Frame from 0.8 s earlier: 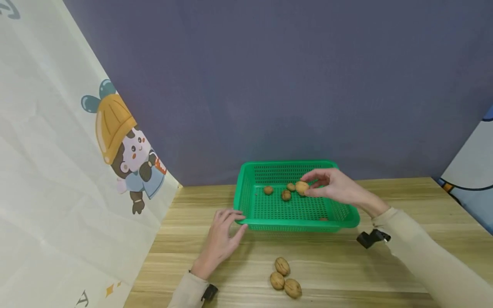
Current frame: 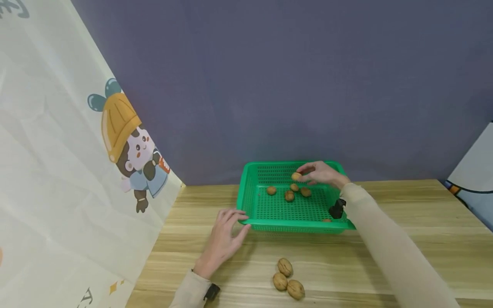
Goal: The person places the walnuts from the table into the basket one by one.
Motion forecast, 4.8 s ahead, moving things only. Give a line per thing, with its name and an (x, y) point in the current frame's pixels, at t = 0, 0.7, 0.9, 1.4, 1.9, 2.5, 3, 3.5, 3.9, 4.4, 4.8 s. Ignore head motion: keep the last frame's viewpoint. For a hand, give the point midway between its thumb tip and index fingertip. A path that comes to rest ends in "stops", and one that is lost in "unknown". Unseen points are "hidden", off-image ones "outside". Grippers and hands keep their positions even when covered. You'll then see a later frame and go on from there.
light brown walnut: (297, 177) (298, 185) (297, 190) stops
light brown walnut: (296, 289) (296, 289) (296, 289) (296, 289) (296, 289) (296, 289) (296, 289) (295, 289) (296, 286) (295, 280) (298, 231)
right hand: (300, 177) (301, 186) (302, 186) (301, 177) (306, 216) (304, 278) (300, 293) (299, 292) (300, 290) (302, 281) (304, 233)

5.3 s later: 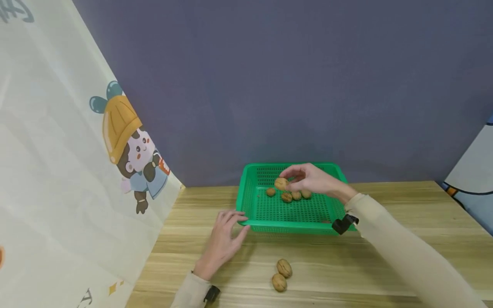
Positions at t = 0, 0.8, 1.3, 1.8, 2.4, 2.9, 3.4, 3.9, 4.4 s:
right hand: (286, 184) (289, 178) (291, 179) (292, 175) (299, 209) (293, 259) (290, 264) stops

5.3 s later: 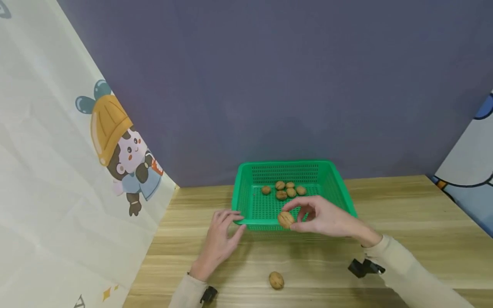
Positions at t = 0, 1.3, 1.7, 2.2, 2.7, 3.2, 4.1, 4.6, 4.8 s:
light brown walnut: (286, 220) (297, 176) (298, 176) (303, 185) stops
right hand: (289, 221) (300, 176) (301, 175) (301, 170) (293, 182) (288, 221) (278, 286) stops

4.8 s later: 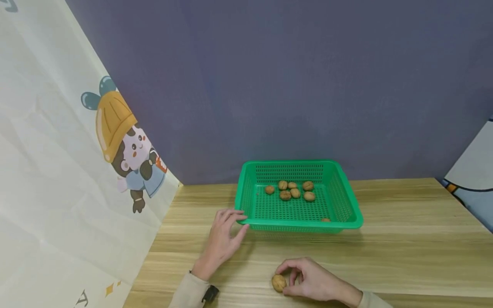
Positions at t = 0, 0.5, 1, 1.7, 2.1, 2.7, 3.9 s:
light brown walnut: (279, 282) (280, 281) (279, 282) (289, 234) (294, 177) (300, 177) (302, 188)
right hand: (282, 288) (282, 287) (282, 286) (293, 238) (298, 179) (303, 177) unknown

